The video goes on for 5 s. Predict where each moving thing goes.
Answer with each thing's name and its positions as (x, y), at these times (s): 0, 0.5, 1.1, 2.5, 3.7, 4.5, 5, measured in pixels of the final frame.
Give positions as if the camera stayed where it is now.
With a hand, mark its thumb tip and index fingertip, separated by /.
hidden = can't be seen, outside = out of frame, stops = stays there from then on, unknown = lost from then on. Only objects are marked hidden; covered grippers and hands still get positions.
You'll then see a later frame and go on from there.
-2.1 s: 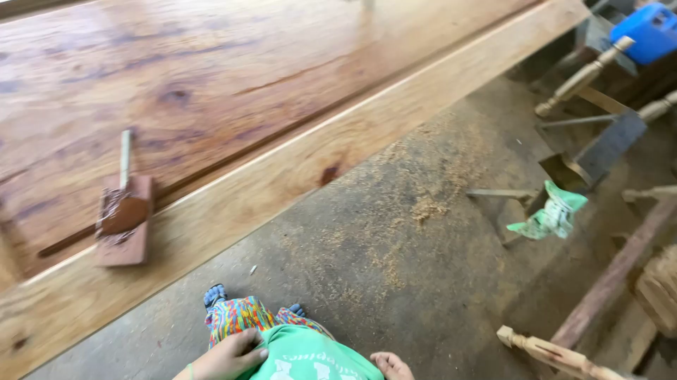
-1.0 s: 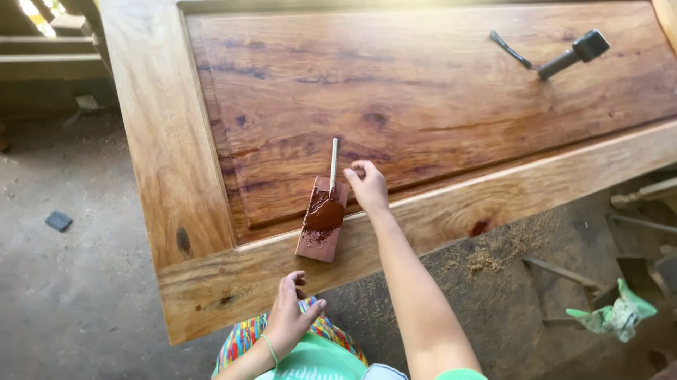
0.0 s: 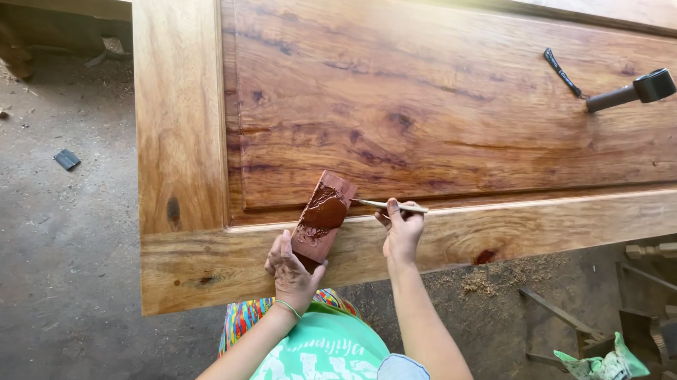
wooden block with brown putty: (323, 216) (311, 211) (309, 211) (263, 211) (272, 193) (322, 137) (352, 112)
thin wooden applicator stick: (389, 206) (368, 215) (363, 228) (318, 188) (329, 171) (378, 119) (408, 101)
left hand: (323, 263)/(286, 234) (320, 261)/(276, 231) (324, 260)/(277, 230) (279, 256)/(220, 225) (277, 249)/(244, 217) (307, 203)/(278, 165) (323, 181)/(306, 137)
right hand: (396, 201)/(398, 205) (377, 211)/(388, 219) (369, 226)/(379, 234) (340, 183)/(358, 178) (343, 191)/(354, 185) (388, 155)/(385, 157) (415, 143)/(416, 145)

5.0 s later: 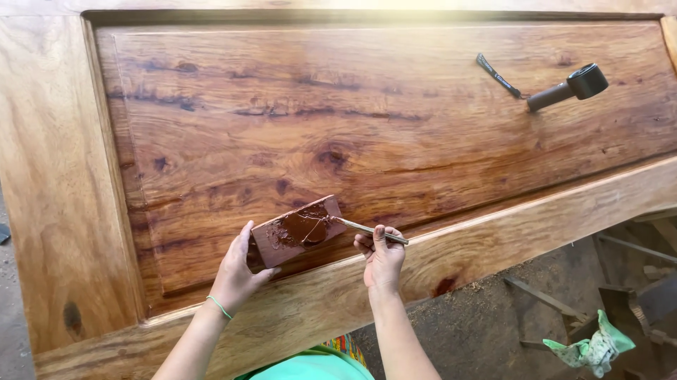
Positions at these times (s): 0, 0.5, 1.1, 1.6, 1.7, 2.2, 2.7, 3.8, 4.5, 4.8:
thin wooden applicator stick: (369, 229) (365, 220) (369, 210) (371, 226) (372, 225) (383, 195) (377, 188) (378, 191) (380, 192) (385, 193)
right hand: (382, 231)/(384, 230) (374, 212)/(380, 220) (367, 194)/(378, 206) (374, 223)/(381, 224) (381, 226)/(385, 227) (393, 192)/(401, 199) (388, 183)/(395, 191) (391, 184)/(398, 193) (393, 184)/(397, 195) (399, 188)/(402, 197)

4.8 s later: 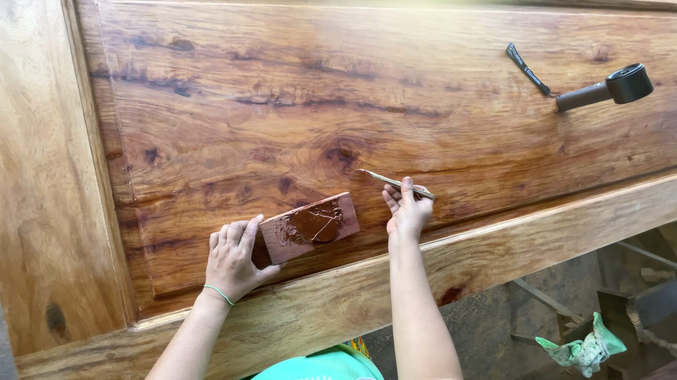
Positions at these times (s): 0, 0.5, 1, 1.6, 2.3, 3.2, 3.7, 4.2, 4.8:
thin wooden applicator stick: (397, 184) (410, 184) (417, 198) (391, 181) (373, 166) (372, 176) (359, 214) (367, 206) (372, 179)
right hand: (412, 178)/(415, 189) (440, 195)/(428, 194) (433, 210)/(422, 213) (400, 197)/(397, 185) (389, 179)/(377, 168) (388, 191)/(378, 179) (379, 219)/(367, 214) (389, 212)/(375, 205) (388, 205)/(379, 192)

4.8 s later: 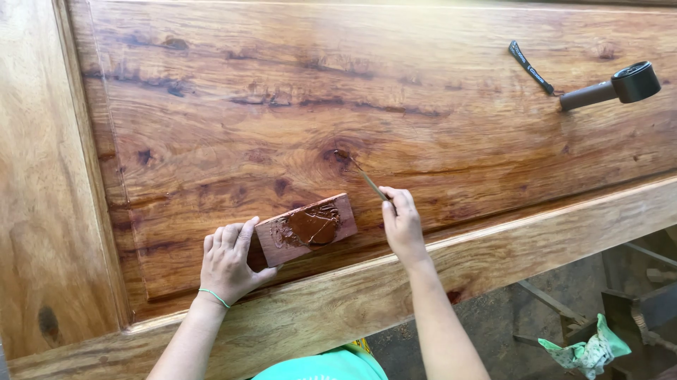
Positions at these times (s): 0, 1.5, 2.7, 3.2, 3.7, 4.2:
right hand: (383, 204)/(375, 192) (373, 186)/(363, 174) (378, 187)/(368, 174) (378, 186)/(366, 174) (379, 193)/(368, 180) (379, 192)/(370, 179)

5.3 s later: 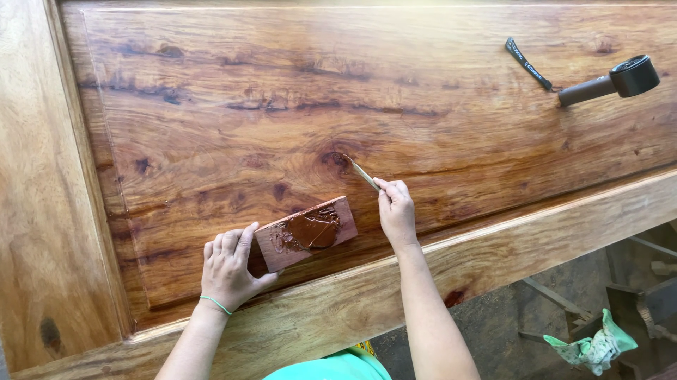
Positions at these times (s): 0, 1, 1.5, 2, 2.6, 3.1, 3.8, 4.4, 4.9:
wooden block with brown putty: (306, 233) (304, 234) (304, 234) (305, 234) (292, 240) (284, 241) (286, 238) stops
thin wooden applicator stick: (369, 179) (374, 192) (372, 187) (372, 188) (372, 196) (367, 199) (364, 199) (352, 240) (352, 239)
left hand: (276, 274)/(255, 221) (272, 273)/(253, 223) (272, 273)/(254, 223) (272, 273)/(255, 222) (258, 279)/(239, 227) stops
right hand: (380, 193)/(370, 180) (385, 207)/(383, 195) (384, 195)/(378, 185) (383, 201)/(378, 188) (379, 211)/(379, 197) (371, 215)/(373, 199) (367, 213)/(369, 199) (356, 252)/(354, 237) (362, 254)/(356, 241)

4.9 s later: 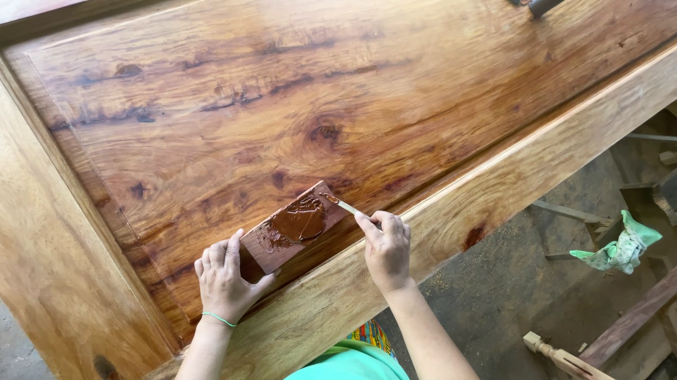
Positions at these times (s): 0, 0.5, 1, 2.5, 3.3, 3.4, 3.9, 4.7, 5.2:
thin wooden applicator stick: (353, 211) (356, 226) (361, 227) (354, 162) (357, 160) (360, 160) (357, 160) stops
right hand: (366, 223)/(357, 212) (371, 238)/(364, 226) (372, 238)/(365, 226) (365, 176)/(358, 164) (366, 174)/(360, 163) (370, 174)/(364, 162) (369, 174)/(362, 163) (367, 180)/(360, 165) (367, 181)/(360, 166)

